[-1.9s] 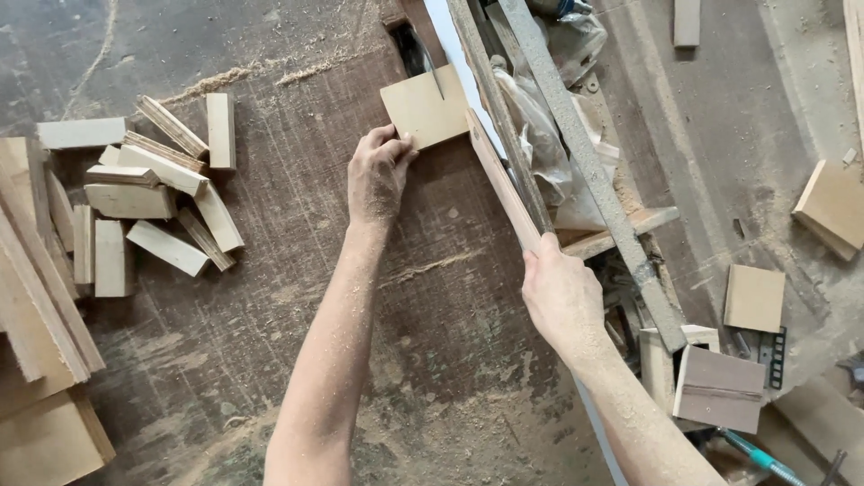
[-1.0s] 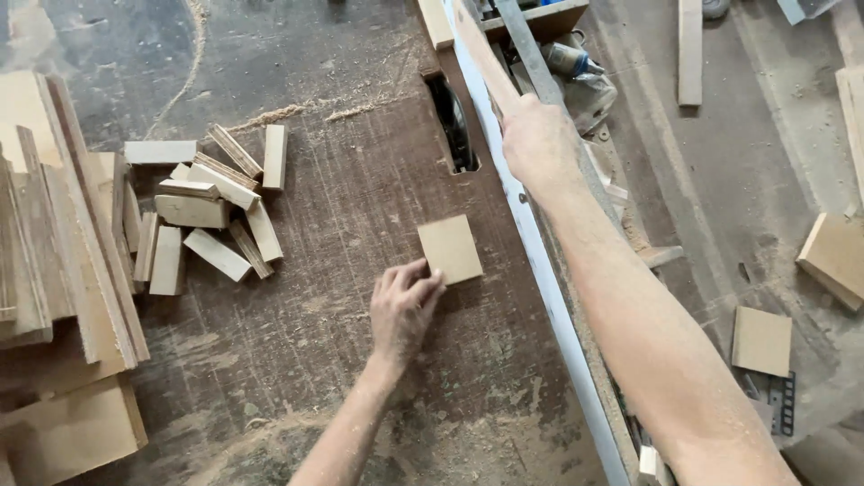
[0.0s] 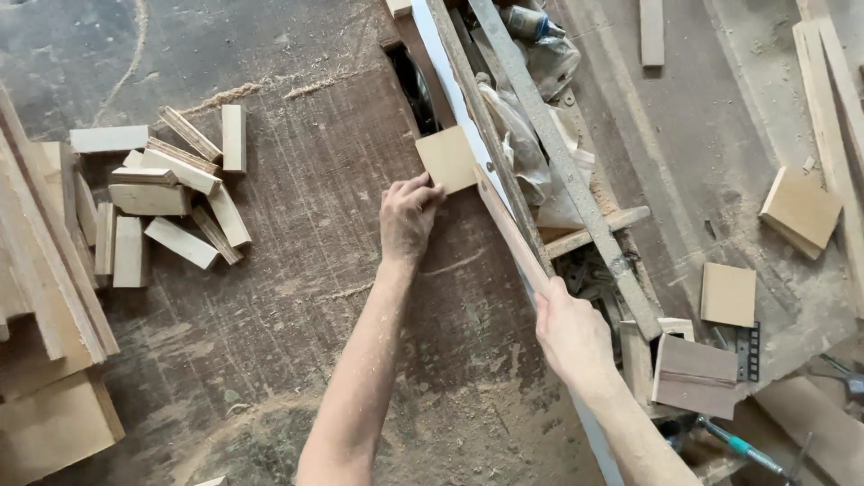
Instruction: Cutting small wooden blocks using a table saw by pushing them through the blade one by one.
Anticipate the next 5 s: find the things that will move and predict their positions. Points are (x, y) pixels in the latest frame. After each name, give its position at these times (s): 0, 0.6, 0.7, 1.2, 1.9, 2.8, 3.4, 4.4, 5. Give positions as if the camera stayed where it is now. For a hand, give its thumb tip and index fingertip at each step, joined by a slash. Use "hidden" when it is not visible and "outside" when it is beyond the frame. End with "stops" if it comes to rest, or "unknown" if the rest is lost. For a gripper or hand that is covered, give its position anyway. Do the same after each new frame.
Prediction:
long wooden push stick: (514, 235) (496, 189) (493, 182) (479, 158) (450, 78) (564, 328) (517, 228) (494, 183) (486, 165)
small square plywood block: (448, 159) (432, 120) (429, 113) (418, 93) (359, 117) (500, 230) (458, 147) (436, 112) (428, 99)
left hand: (443, 195)/(441, 192) (424, 162)/(419, 150) (420, 157)/(414, 143) (412, 129)/(406, 120) (368, 160)/(359, 145) (497, 269)/(495, 256) (466, 184)/(450, 179) (415, 108)/(410, 112) (421, 103)/(415, 108)
right hand: (538, 299)/(551, 305) (519, 250)/(533, 260) (515, 243)/(529, 253) (505, 216)/(518, 225) (479, 131)/(494, 138) (591, 396)/(604, 400) (546, 287)/(558, 292) (516, 243)/(531, 251) (510, 228)/(525, 235)

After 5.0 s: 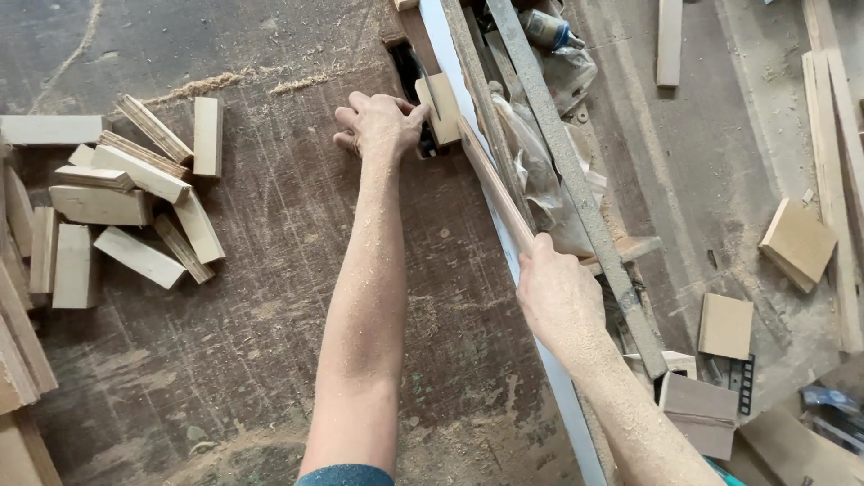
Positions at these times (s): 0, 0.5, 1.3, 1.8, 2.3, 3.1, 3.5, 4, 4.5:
long wooden push stick: (497, 189) (492, 179) (460, 14) (601, 303) outside outside (597, 459) (574, 386) (542, 284)
small square plywood block: (435, 109) (429, 99) (284, 224) hidden hidden hidden hidden hidden hidden
long tan plywood board with dark underside: hidden hidden hidden outside outside (421, 435) (425, 410) (398, 351) (352, 240)
left hand: (424, 110)/(417, 116) (417, 107)/(410, 111) (278, 222)/(279, 232) outside outside (452, 413)/(460, 366) (451, 402)/(463, 354) (435, 355)/(443, 305) (390, 258)/(408, 214)
right hand: (520, 261)/(536, 269) (514, 250)/(530, 260) (491, 75)/(507, 87) unknown

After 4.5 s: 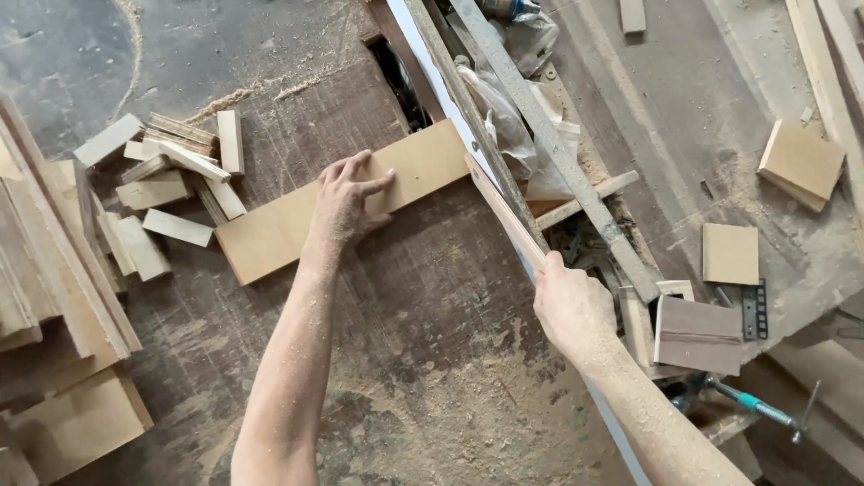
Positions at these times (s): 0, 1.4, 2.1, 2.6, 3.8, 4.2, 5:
long wooden push stick: (508, 216) (464, 139) (434, 83) (459, 30) (490, 184) (471, 149) (440, 94)
long tan plywood board with dark underside: (344, 201) (307, 129) (306, 159) (349, 242) (337, 163) (323, 132) (311, 177)
left hand: (385, 221)/(393, 179) (356, 156)/(358, 109) (360, 197)/(373, 152) (387, 268)/(387, 220) (370, 193)/(373, 148) (357, 165)/(361, 118) (349, 210)/(356, 159)
right hand: (540, 278)/(551, 284) (495, 193)/(508, 202) (468, 129)/(480, 131) (492, 110)/(507, 120) (516, 248)/(529, 253) (495, 212)/(510, 216) (472, 140)/(480, 144)

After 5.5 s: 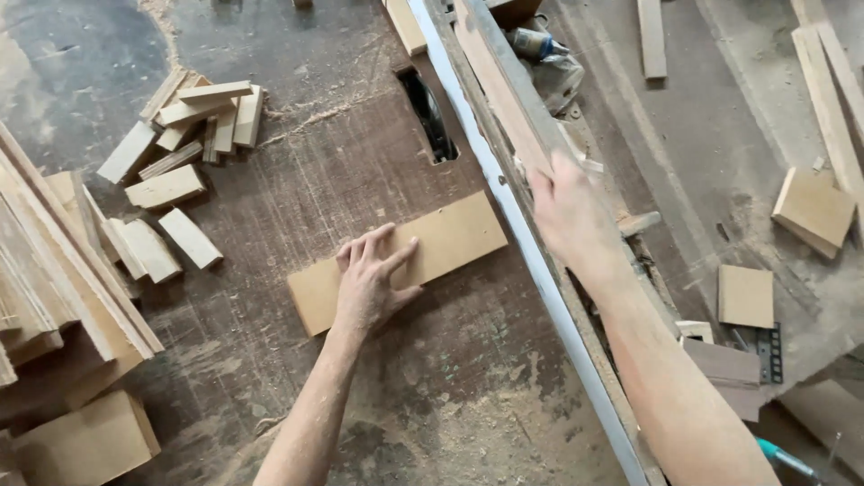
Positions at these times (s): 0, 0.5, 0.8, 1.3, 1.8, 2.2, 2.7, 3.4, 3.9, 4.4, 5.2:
long wooden push stick: (504, 97) (551, 291) (537, 261) (507, 203) (486, 162) (463, 111) (528, 184) (544, 273) (509, 204) (489, 164) (520, 115)
long tan plywood board with dark underside: (397, 263) (406, 253) (393, 226) (369, 176) (351, 137) (368, 213) (415, 253) (413, 230) (381, 169) (363, 132) (432, 257)
left hand: (418, 293)/(414, 245) (430, 280)/(426, 235) (415, 254)/(412, 210) (389, 207)/(391, 161) (380, 168)/(373, 121) (388, 247)/(395, 195) (426, 289)/(428, 242) (428, 262)/(424, 219) (392, 205)/(394, 161) (376, 168)/(378, 123) (431, 300)/(432, 253)
right hand: (532, 177)/(547, 193) (586, 354)/(599, 366) (570, 326)/(582, 329) (535, 265)/(550, 272) (513, 214)/(526, 224) (489, 162)/(499, 163) (564, 257)/(584, 275) (575, 335)/(587, 347) (533, 266)/(547, 272) (513, 221)/(526, 228) (549, 192)/(566, 217)

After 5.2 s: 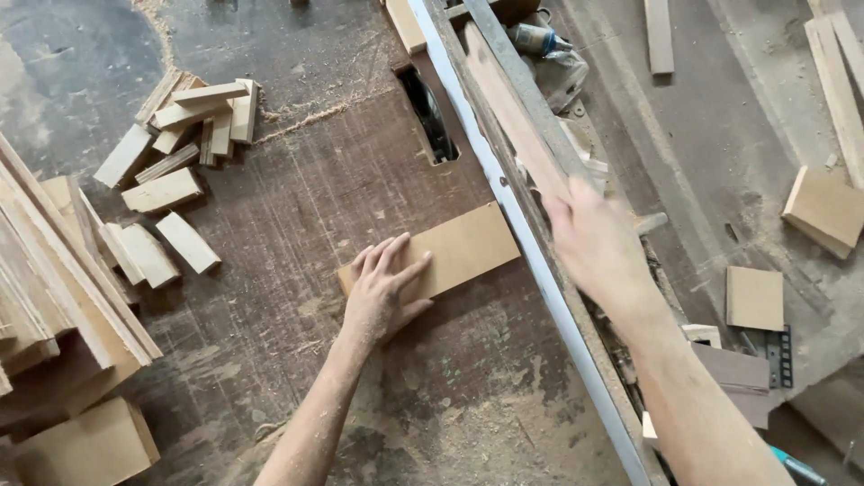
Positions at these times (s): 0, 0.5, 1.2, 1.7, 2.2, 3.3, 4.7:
long wooden push stick: (517, 119) (562, 310) (515, 221) (495, 177) (463, 113) (544, 277) (459, 106)
long tan plywood board with dark underside: (429, 262) (434, 260) (394, 176) (376, 138) (379, 179) (428, 223) (390, 175)
left hand: (428, 306)/(430, 258) (438, 301)/(435, 257) (393, 224)/(396, 178) (377, 184)/(381, 138) (380, 226)/(387, 176) (422, 273)/(417, 225) (381, 231)/(382, 176)
right hand: (548, 198)/(565, 223) (597, 379)/(609, 389) (543, 286)/(556, 290) (520, 242)/(534, 248) (493, 166)/(504, 167) (574, 342)/(590, 356) (485, 157)/(498, 157)

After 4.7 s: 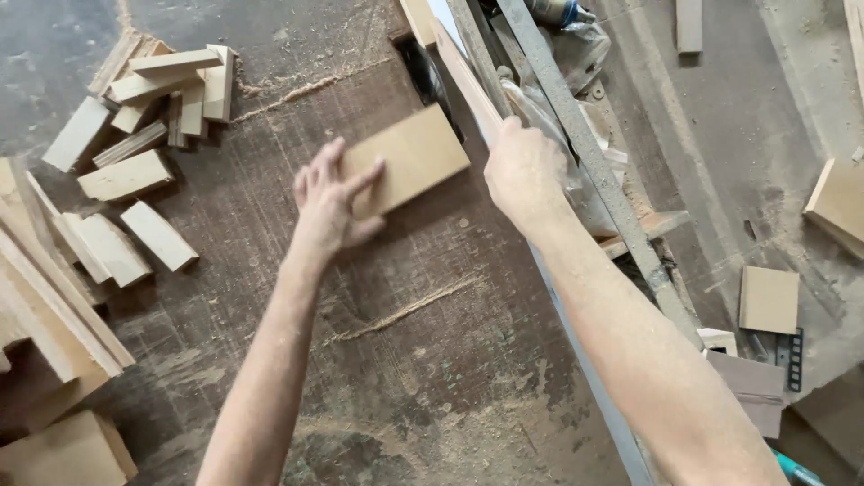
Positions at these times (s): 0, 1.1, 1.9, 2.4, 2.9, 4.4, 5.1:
long wooden push stick: (471, 88) (553, 264) (513, 175) (474, 90) (598, 122) (561, 276) (517, 178)
long tan plywood board with dark underside: (390, 166) (432, 201) (402, 119) (382, 134) (414, 322) (460, 204) (417, 117)
left hand: (379, 229)/(381, 166) (401, 263)/(407, 216) (369, 184)/(373, 134) (356, 196)/(353, 147) (463, 401)/(441, 347) (441, 255)/(432, 214) (404, 168)/(397, 125)
right hand: (499, 148)/(513, 148) (582, 337)/(597, 342) (539, 247)/(556, 254) (515, 155)/(519, 157) (624, 199)/(650, 240) (593, 352)/(607, 355) (545, 250)/(562, 258)

